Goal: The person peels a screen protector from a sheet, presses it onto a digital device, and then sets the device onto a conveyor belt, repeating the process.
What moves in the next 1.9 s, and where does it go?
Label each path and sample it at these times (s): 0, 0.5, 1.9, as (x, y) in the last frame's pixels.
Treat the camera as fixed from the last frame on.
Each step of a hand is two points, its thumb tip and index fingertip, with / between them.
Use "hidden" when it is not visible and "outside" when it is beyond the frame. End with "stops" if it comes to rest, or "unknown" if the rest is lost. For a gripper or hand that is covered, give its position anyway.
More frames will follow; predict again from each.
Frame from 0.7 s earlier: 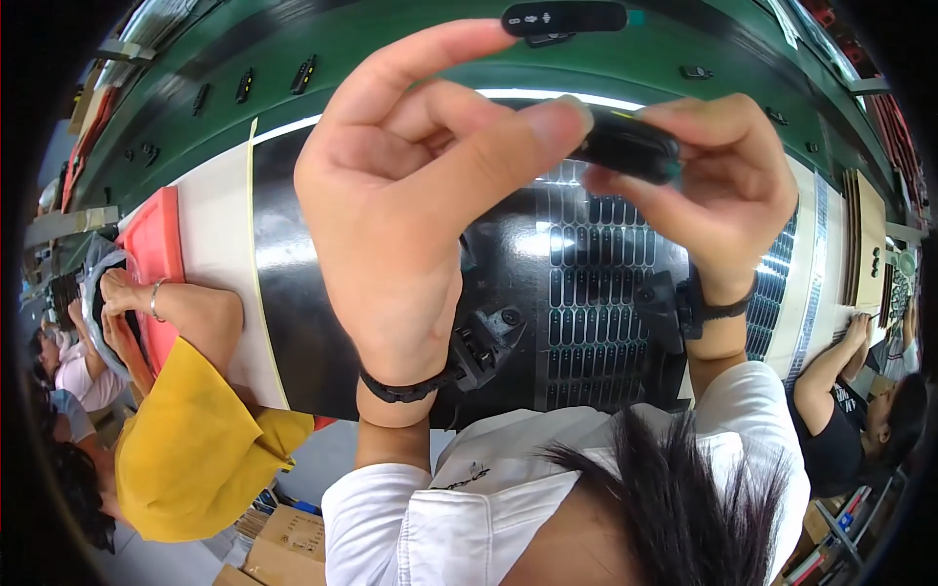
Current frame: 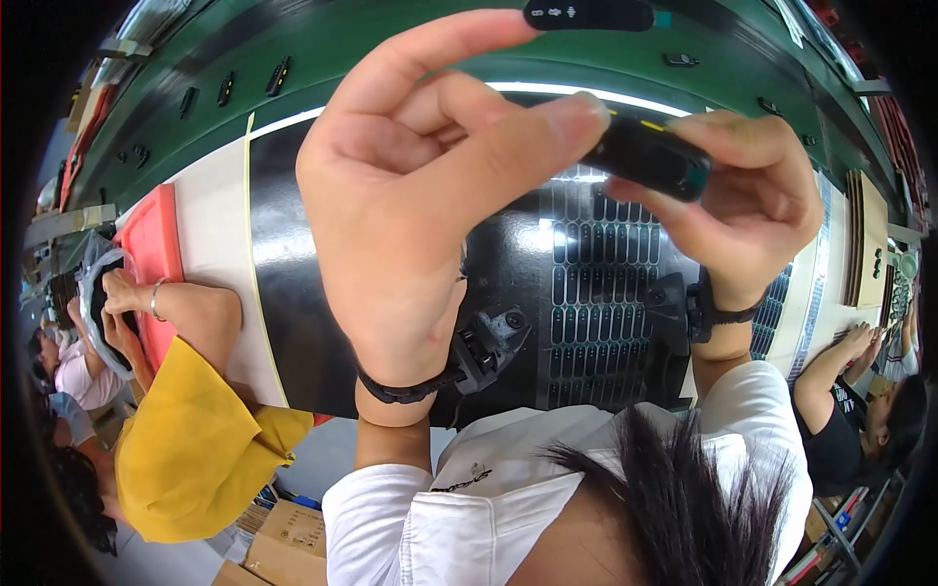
black oblong digital device: (646, 155) (652, 162) (404, 35)
black screen protector with green tab: (591, 15) (605, 21) (279, 0)
left hand: (526, 107)/(480, 31) (548, 132)/(498, 34) (354, 70)/(282, 25)
right hand: (643, 195)/(685, 135) (648, 202)/(685, 136) (436, 18)/outside

